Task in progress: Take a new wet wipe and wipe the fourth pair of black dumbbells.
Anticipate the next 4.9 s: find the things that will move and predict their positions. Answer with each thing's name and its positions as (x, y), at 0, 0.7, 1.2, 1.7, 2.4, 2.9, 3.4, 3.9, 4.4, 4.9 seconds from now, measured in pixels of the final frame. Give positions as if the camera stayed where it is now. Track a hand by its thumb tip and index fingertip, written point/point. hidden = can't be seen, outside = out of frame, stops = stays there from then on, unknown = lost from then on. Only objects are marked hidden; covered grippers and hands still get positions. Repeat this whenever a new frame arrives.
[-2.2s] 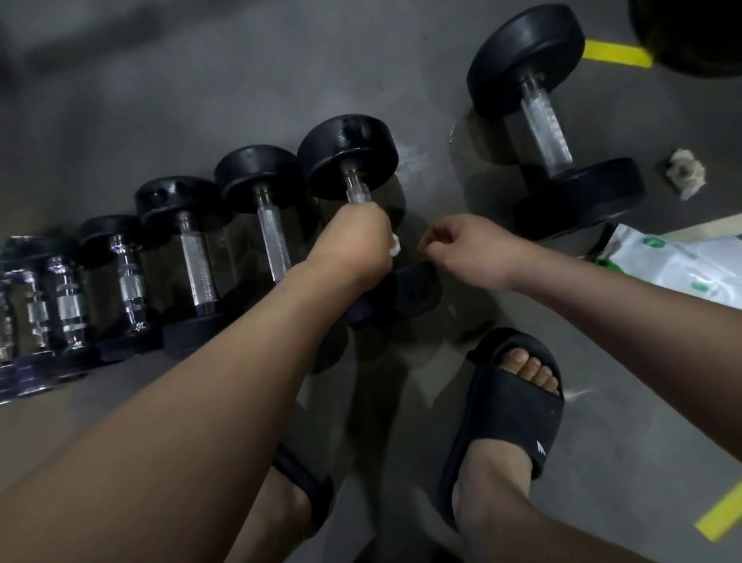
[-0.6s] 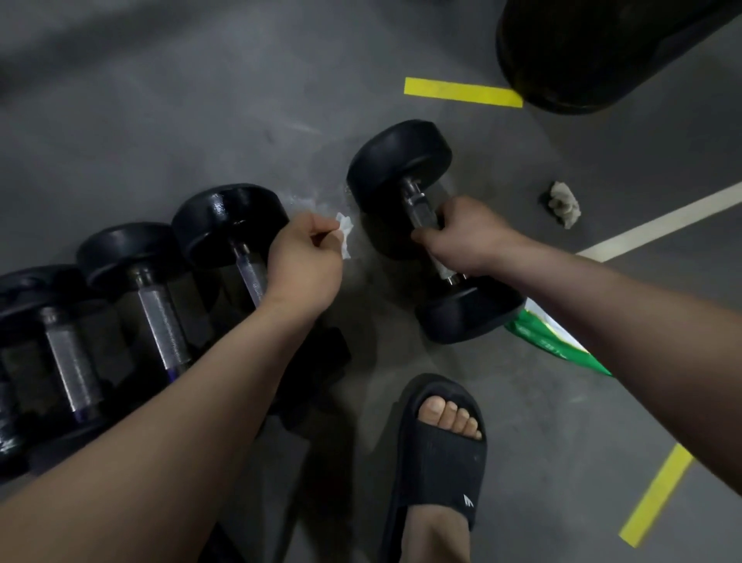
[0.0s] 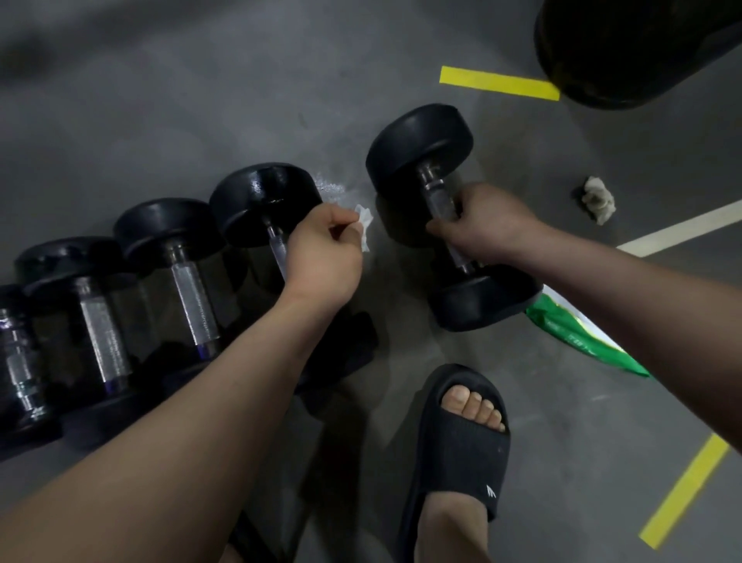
large black dumbbell with chrome handle: (448, 218) (398, 243) (398, 243) (398, 243) (398, 243) (398, 243) (420, 234) (451, 220) stops
small white wet wipe: (364, 225) (393, 232) (389, 207) (378, 201) (410, 277) (398, 276) (416, 238) (434, 223) (432, 217) (440, 222)
left hand: (353, 222)/(357, 217) (387, 232)/(383, 225) (350, 209)/(319, 150) (344, 192)/(319, 149) (343, 192)/(317, 154) (345, 191)/(319, 152) (388, 176)/(369, 130) (402, 169)/(393, 108) stops
right hand: (426, 224)/(456, 221) (392, 221)/(391, 227) (404, 216)/(398, 214) (385, 204)/(388, 205) (419, 281)/(417, 276) (404, 275)/(397, 270) (427, 239)/(419, 233) (447, 223)/(437, 217) (443, 219)/(436, 212) (454, 225)/(445, 216)

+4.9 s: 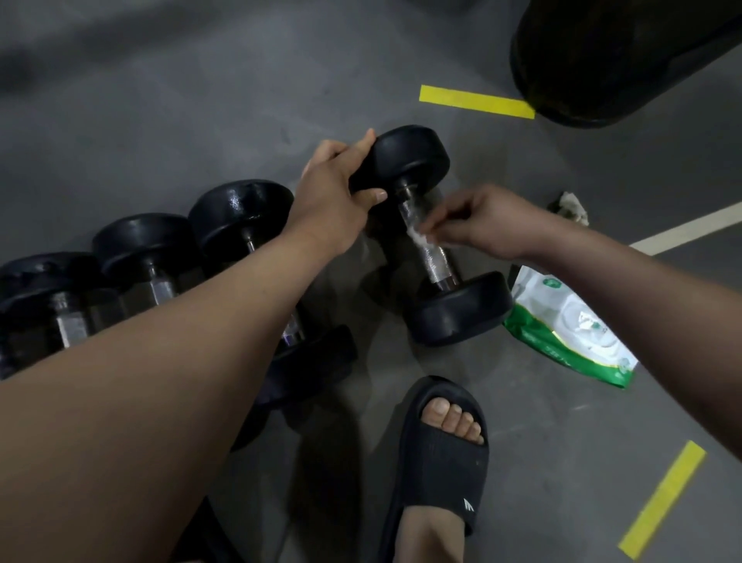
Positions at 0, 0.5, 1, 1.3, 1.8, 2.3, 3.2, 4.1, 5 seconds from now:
large black dumbbell with chrome handle: (425, 237) (422, 240) (398, 249) (396, 251) (396, 252) (414, 242) (490, 213) stops
small white wet wipe: (419, 237) (413, 214) (408, 258) (391, 226) (389, 215) (418, 238) (457, 192) (470, 209) (466, 188)
left hand: (378, 189)/(367, 129) (369, 194)/(355, 133) (350, 210)/(324, 180) (345, 211)/(317, 184) (344, 209)/(311, 185) (373, 195)/(352, 161) (418, 182)/(439, 114) (462, 206)/(452, 212) (475, 185)/(480, 188)
right hand: (432, 239)/(424, 231) (422, 219)/(418, 212) (409, 266)/(410, 255) (397, 229)/(397, 220) (393, 222)/(400, 214) (426, 243)/(429, 234) (463, 197)/(460, 193) (494, 206)/(501, 205) (506, 197)/(501, 212)

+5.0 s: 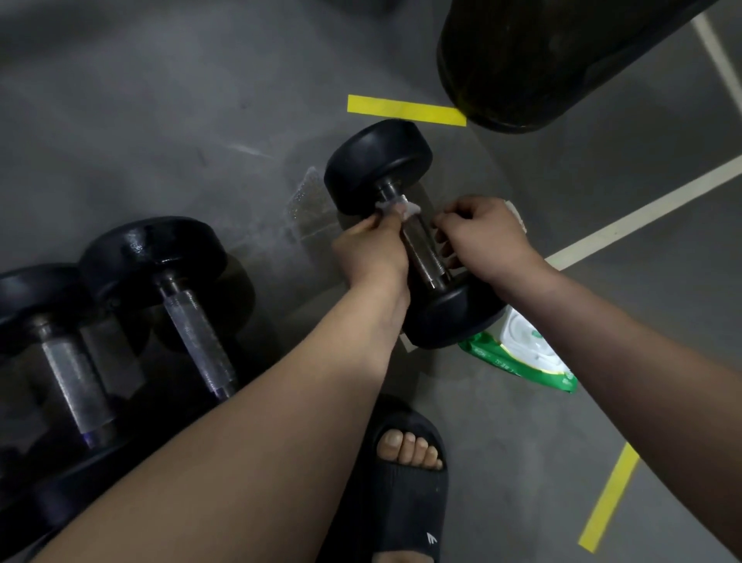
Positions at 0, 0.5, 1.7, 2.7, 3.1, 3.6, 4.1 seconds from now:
large black dumbbell with chrome handle: (416, 238) (416, 238) (411, 239) (402, 245) (393, 249) (392, 253) (389, 255)
small white wet wipe: (399, 209) (400, 203) (403, 233) (395, 233) (384, 235) (397, 238) (406, 269)
left hand: (408, 205)/(412, 209) (414, 200)/(410, 214) (420, 232)/(411, 235) (413, 234)/(403, 240) (404, 233)/(389, 238) (402, 258)/(390, 214) (415, 278)/(401, 285)
right hand: (441, 216)/(437, 231) (449, 209)/(446, 228) (480, 246)/(465, 256) (462, 270)/(458, 281) (451, 277)/(447, 287) (439, 283)/(442, 291) (443, 284)/(444, 295)

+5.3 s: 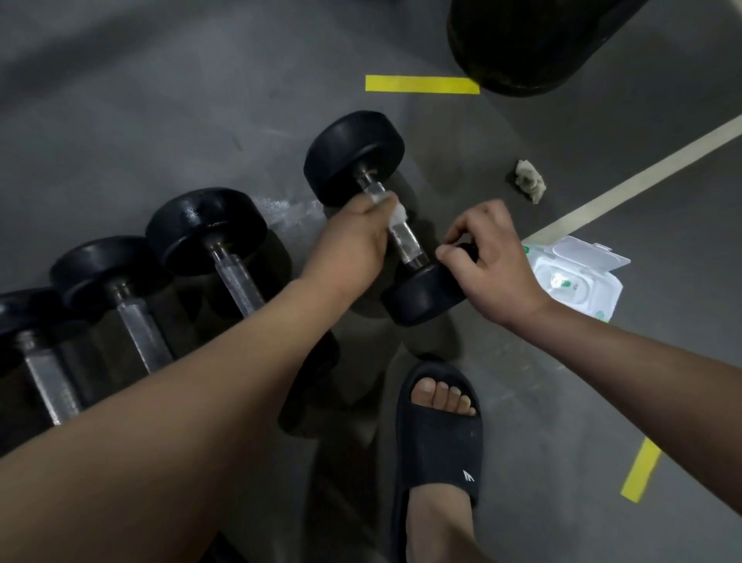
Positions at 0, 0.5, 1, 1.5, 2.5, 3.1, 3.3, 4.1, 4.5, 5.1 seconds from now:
large black dumbbell with chrome handle: (392, 221) (380, 228) (367, 235) (350, 249) (349, 249) (348, 252) (345, 250) (344, 251) (345, 252) (404, 215)
small white wet wipe: (395, 212) (384, 233) (384, 254) (366, 265) (346, 217) (334, 211) (343, 231) (328, 226) (330, 213) (398, 200)
left hand: (379, 223)/(389, 197) (369, 242)/(387, 216) (373, 263)/(391, 244) (351, 253)/(361, 248) (295, 196)/(280, 179) (305, 189)/(293, 178) (301, 191)/(294, 180) (304, 192)/(281, 186) (303, 192)/(273, 186) (359, 155)/(333, 117)
right hand: (442, 246)/(452, 244) (439, 279)/(442, 254) (423, 288)/(430, 265) (412, 281)/(402, 279) (358, 223)/(356, 219) (331, 219)/(339, 214) (348, 241)/(353, 241) (333, 232)/(337, 229) (335, 220)/(340, 214) (399, 200)/(404, 195)

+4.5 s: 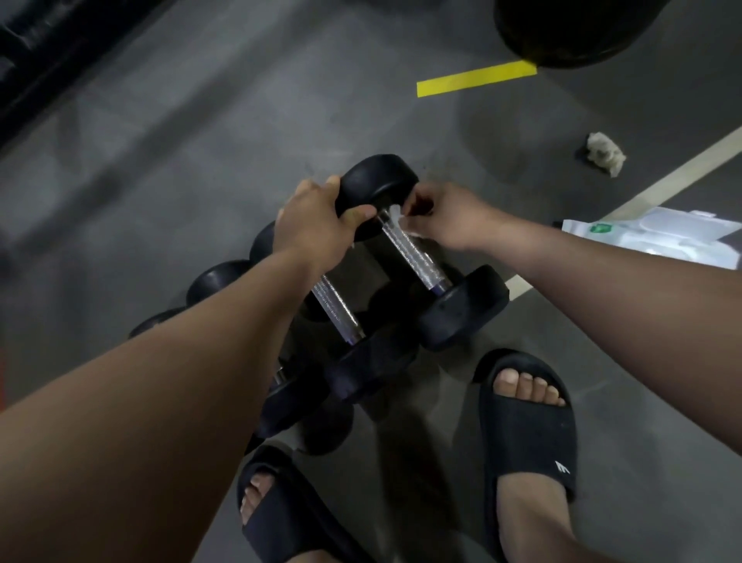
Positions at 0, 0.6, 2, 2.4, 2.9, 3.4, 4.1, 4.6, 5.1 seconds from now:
large black dumbbell with chrome handle: (414, 252) (468, 211) (487, 194) (473, 203) (465, 213) (442, 227) (421, 243) (434, 238) (439, 232)
small white wet wipe: (397, 218) (460, 196) (472, 201) (471, 176) (474, 209) (474, 224) (441, 239) (419, 223) (441, 259)
left hand: (371, 203)/(345, 201) (418, 161)/(391, 130) (431, 153)/(416, 112) (438, 141)/(404, 100) (424, 161)/(397, 118) (399, 193)/(364, 164) (383, 202)/(361, 177) (396, 189)/(371, 141) (382, 189)/(363, 156)
right hand: (401, 224)/(406, 217) (462, 196)/(465, 191) (484, 180)/(477, 193) (466, 175)/(473, 167) (462, 213)/(478, 200) (468, 228)/(461, 217) (437, 246)/(437, 247) (427, 227)/(416, 221) (436, 250)/(440, 255)

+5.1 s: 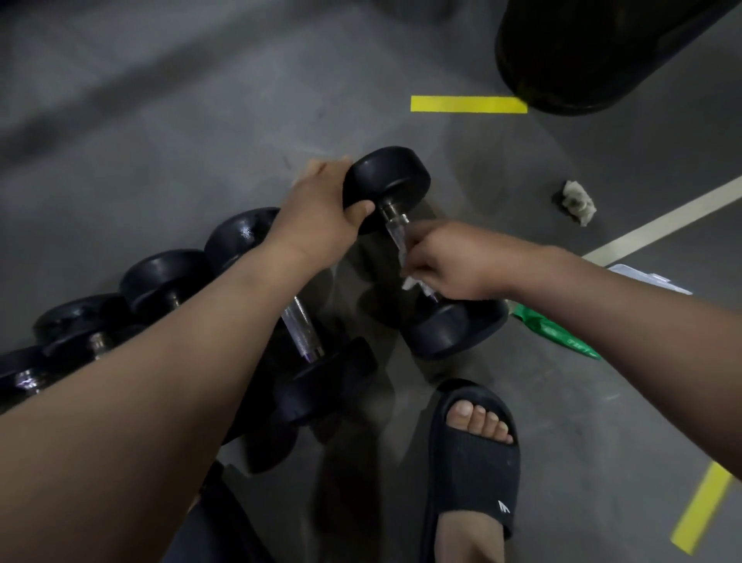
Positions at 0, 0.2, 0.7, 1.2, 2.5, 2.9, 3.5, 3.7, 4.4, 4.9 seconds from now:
large black dumbbell with chrome handle: (415, 254) (415, 253) (415, 253) (415, 253) (400, 266) (391, 270) (388, 272) (387, 268) stops
small white wet wipe: (414, 283) (407, 260) (405, 252) (409, 251) (407, 252) (419, 280) (390, 234) (416, 279) (335, 318) (273, 286)
left hand: (363, 200)/(348, 162) (370, 231)/(356, 219) (391, 245)/(376, 247) (404, 239)/(394, 243) (401, 257)/(405, 251) (415, 291)/(405, 295) (371, 243)/(383, 226) (408, 292)/(411, 283) (324, 314)/(314, 294) (264, 290)/(259, 292)
right hand: (410, 273)/(413, 279) (428, 258)/(414, 248) (419, 237)/(422, 238) (427, 248)/(428, 251) (454, 268)/(450, 290) (434, 274)/(445, 299) (434, 279)/(443, 300) (434, 280)/(450, 301) (338, 315)/(344, 308) (276, 269)/(289, 277)

